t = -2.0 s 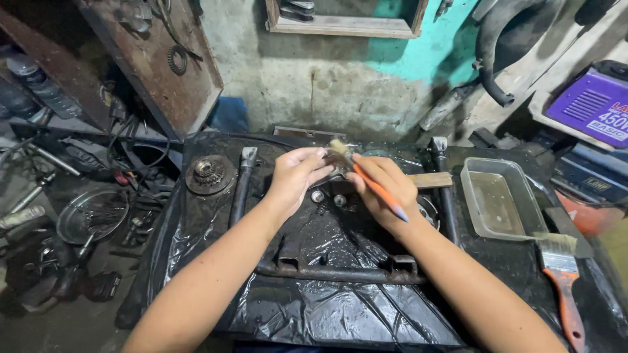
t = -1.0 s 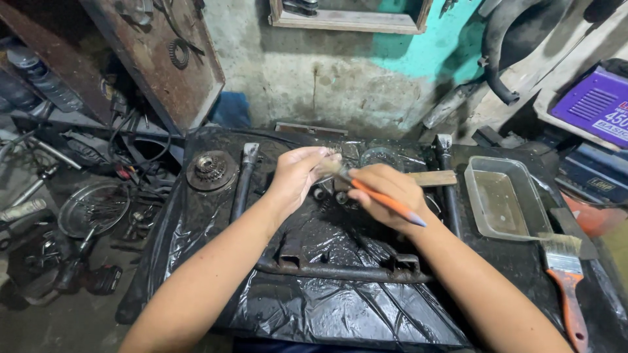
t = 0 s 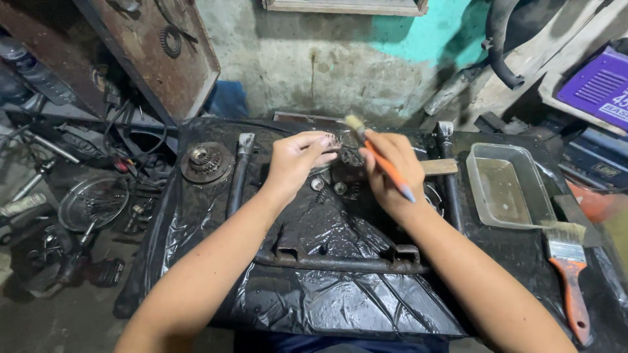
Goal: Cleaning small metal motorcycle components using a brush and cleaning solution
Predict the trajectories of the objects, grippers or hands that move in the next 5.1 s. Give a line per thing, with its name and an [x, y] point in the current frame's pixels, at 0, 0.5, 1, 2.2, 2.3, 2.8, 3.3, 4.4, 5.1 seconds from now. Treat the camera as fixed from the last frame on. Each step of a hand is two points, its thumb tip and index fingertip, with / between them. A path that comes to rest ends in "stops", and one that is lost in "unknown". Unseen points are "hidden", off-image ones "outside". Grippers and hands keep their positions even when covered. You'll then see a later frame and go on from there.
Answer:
orange-handled paintbrush: [380, 159] [392, 158] [376, 166] [398, 147] [393, 155] [391, 153] [366, 170] [366, 181] [377, 169]
small metal coil spring: [333, 141] [332, 142] [331, 145] [333, 150] [329, 155] [329, 157] [320, 148] [328, 147] [331, 143]
left hand: [329, 141]/[332, 138] [332, 141]/[334, 140] [332, 143]/[334, 141] [334, 144]/[339, 146] [331, 144]/[339, 147] [325, 146]/[330, 158] [322, 143]/[325, 142] [326, 144]/[329, 141] [329, 146]/[332, 141]
right hand: [365, 151]/[366, 136] [375, 152]/[375, 136] [357, 160]/[357, 145] [383, 139]/[379, 131] [376, 147]/[372, 140] [373, 143]/[375, 134] [350, 167]/[348, 149] [346, 169]/[343, 150] [356, 159]/[365, 146]

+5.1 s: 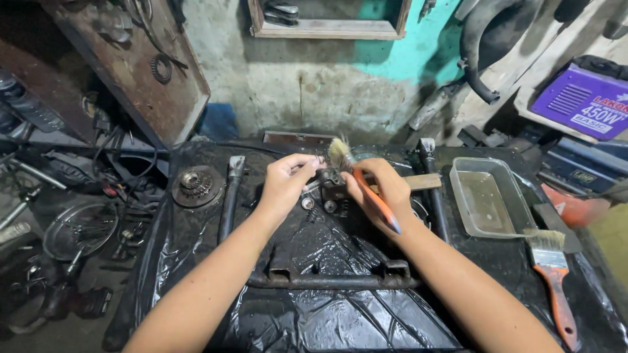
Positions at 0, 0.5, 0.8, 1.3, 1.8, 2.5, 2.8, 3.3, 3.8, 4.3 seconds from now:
orange-handled paintbrush: [364, 185] [356, 193] [363, 190] [352, 198] [356, 189] [362, 196] [358, 190] [354, 207] [353, 206] [354, 197]
small metal coil spring: [319, 162] [318, 163] [319, 163] [314, 165] [317, 156] [303, 173] [303, 174] [306, 177] [303, 175] [309, 168]
left hand: [317, 164]/[320, 159] [319, 166]/[322, 161] [316, 163]/[319, 158] [311, 163]/[316, 159] [314, 161]/[319, 157] [307, 161]/[319, 161] [312, 163]/[320, 169] [301, 147]/[320, 178] [289, 143]/[316, 176] [294, 139]/[317, 166]
right hand: [344, 177]/[351, 164] [338, 183]/[341, 175] [350, 180]/[351, 170] [333, 187]/[334, 180] [338, 178]/[339, 171] [336, 193]/[340, 181] [340, 184]/[340, 175] [330, 206]/[330, 193] [331, 205]/[330, 194] [333, 190]/[333, 179]

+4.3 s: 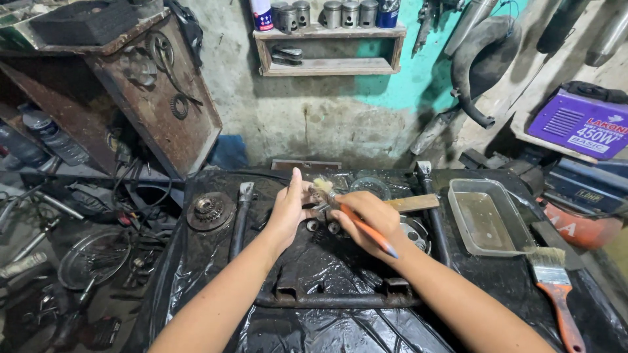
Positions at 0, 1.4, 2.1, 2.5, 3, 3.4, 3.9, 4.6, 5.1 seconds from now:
orange-handled paintbrush: [354, 218] [366, 204] [361, 213] [351, 227] [349, 233] [352, 234] [348, 234] [363, 211] [364, 216]
small metal coil spring: [313, 192] [318, 183] [316, 184] [311, 200] [310, 199] [310, 197] [310, 194] [327, 182] [321, 182]
left hand: [299, 166]/[321, 190] [309, 180]/[318, 181] [307, 179]/[318, 185] [297, 174]/[331, 192] [294, 170]/[332, 192] [298, 173]/[331, 193] [295, 172]/[328, 188] [308, 175]/[327, 181] [317, 188]/[322, 184]
right hand: [335, 212]/[334, 201] [352, 194]/[350, 184] [346, 201]/[342, 193] [331, 225]/[329, 215] [327, 238]/[325, 219] [327, 234]/[327, 215] [327, 236]/[326, 221] [351, 200]/[344, 190] [345, 204]/[341, 197]

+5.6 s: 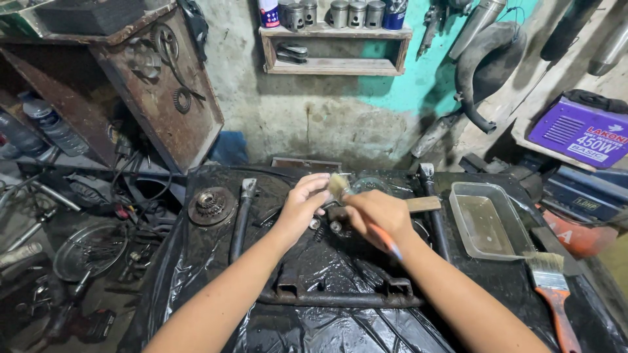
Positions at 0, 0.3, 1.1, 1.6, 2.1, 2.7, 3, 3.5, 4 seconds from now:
orange-handled paintbrush: [365, 218] [369, 209] [356, 228] [362, 222] [357, 227] [360, 219] [365, 212] [363, 216] [367, 212]
small metal coil spring: [327, 182] [328, 183] [318, 194] [320, 187] [318, 193] [324, 183] [330, 183] stops
left hand: [327, 193]/[331, 183] [321, 184]/[327, 183] [312, 175]/[325, 188] stops
right hand: [349, 207]/[345, 201] [354, 199]/[349, 191] [336, 225]/[337, 214] [345, 216]/[341, 207] [335, 224]/[332, 211] [344, 212]/[341, 204] [348, 201]/[345, 191] stops

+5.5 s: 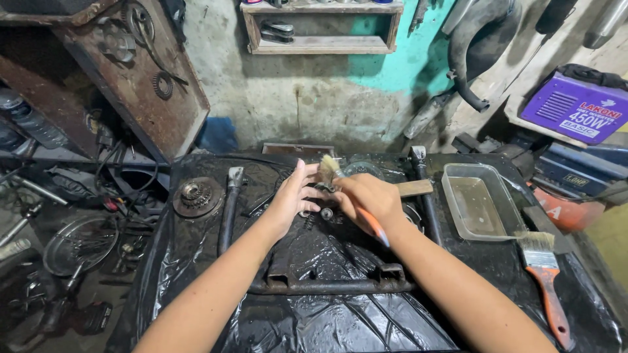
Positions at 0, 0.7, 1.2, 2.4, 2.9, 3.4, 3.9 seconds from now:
orange-handled paintbrush: [354, 202] [353, 201] [354, 200] [351, 207] [353, 199] [360, 195] [416, 169]
small metal coil spring: [318, 170] [319, 168] [321, 169] [317, 170] [322, 167] [322, 190] [325, 197]
left hand: [303, 160]/[325, 167] [305, 161]/[324, 167] [304, 162]/[324, 167] [304, 161]/[326, 166] [302, 160]/[324, 167] [326, 192]/[321, 190] [333, 199]/[332, 191]
right hand: [338, 191]/[335, 185] [338, 190]/[336, 179] [339, 189]/[336, 181] [334, 196]/[332, 190] [340, 187]/[339, 183] [346, 181]/[343, 177] [409, 149]/[397, 146]

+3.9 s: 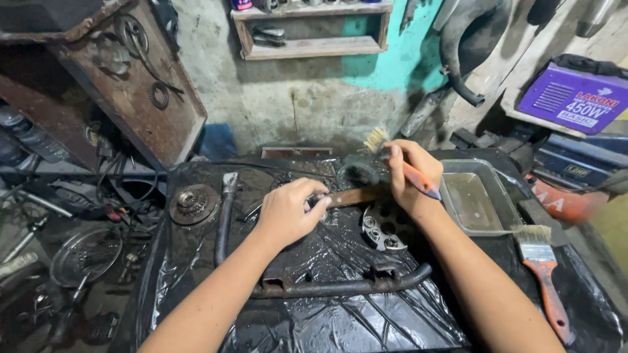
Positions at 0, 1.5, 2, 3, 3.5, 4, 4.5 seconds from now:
orange-handled paintbrush: [404, 167] [401, 177] [356, 198] [357, 209] [363, 184] [366, 180] [370, 180]
small metal coil spring: [317, 199] hidden [300, 213] stops
left hand: [326, 200]/[324, 192] [369, 204]/[360, 206] [308, 183]/[315, 170] [306, 188]/[312, 180] stops
right hand: [396, 147]/[386, 145] [394, 163]/[385, 157] [336, 190]/[329, 184] [342, 194]/[333, 191] [344, 177]/[354, 170] [348, 175]/[355, 171] [352, 174]/[359, 169]

